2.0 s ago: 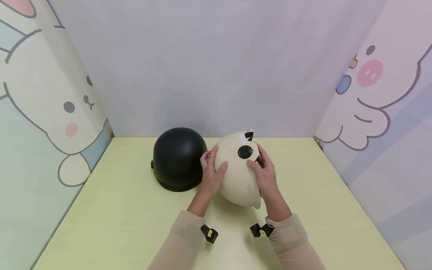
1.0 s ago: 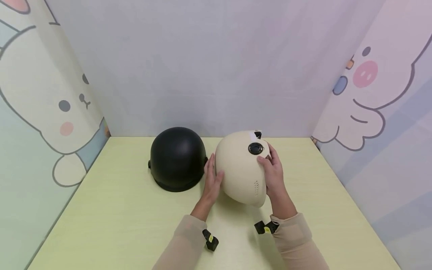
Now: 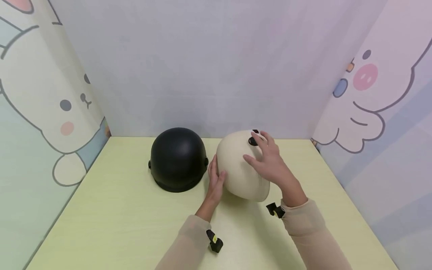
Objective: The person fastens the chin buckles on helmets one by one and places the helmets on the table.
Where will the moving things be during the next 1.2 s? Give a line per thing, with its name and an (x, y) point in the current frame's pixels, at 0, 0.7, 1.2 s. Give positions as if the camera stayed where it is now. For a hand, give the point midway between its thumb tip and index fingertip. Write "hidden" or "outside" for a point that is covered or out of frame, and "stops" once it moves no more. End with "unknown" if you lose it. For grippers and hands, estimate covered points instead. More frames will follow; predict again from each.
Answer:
cream helmet: (243, 165) (244, 162) (252, 166)
left hand: (220, 163) (228, 157) (239, 156)
right hand: (250, 144) (253, 149) (270, 152)

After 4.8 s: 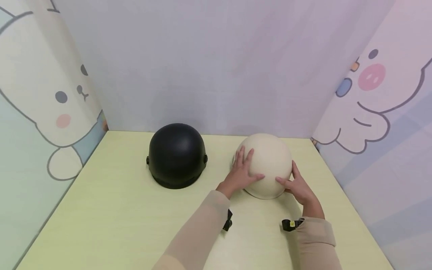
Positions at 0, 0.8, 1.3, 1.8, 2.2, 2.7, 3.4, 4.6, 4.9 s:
left hand: (260, 163) (245, 165) (224, 164) (206, 165) (191, 163) (177, 160) (166, 156) (168, 154) (169, 153)
right hand: (288, 169) (284, 162) (270, 156) (246, 157) (229, 157) (212, 158) (197, 160) (197, 157) (198, 152)

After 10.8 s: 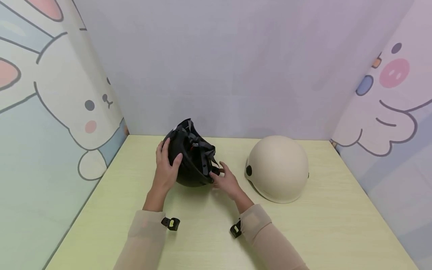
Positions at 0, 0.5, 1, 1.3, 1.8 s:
black helmet: (191, 154) (194, 155) (202, 156) (207, 159) (211, 167)
left hand: (173, 146) (174, 149) (177, 155) (179, 162) (180, 178)
right hand: (215, 168) (219, 167) (231, 163) (235, 164) (239, 168)

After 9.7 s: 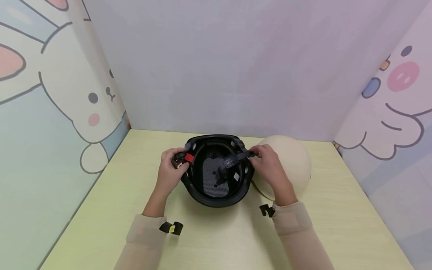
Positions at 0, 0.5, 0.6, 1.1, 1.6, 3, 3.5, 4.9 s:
right hand: (251, 156) (233, 160) (231, 161) (224, 166) (220, 170) (241, 160) (243, 160) (234, 166)

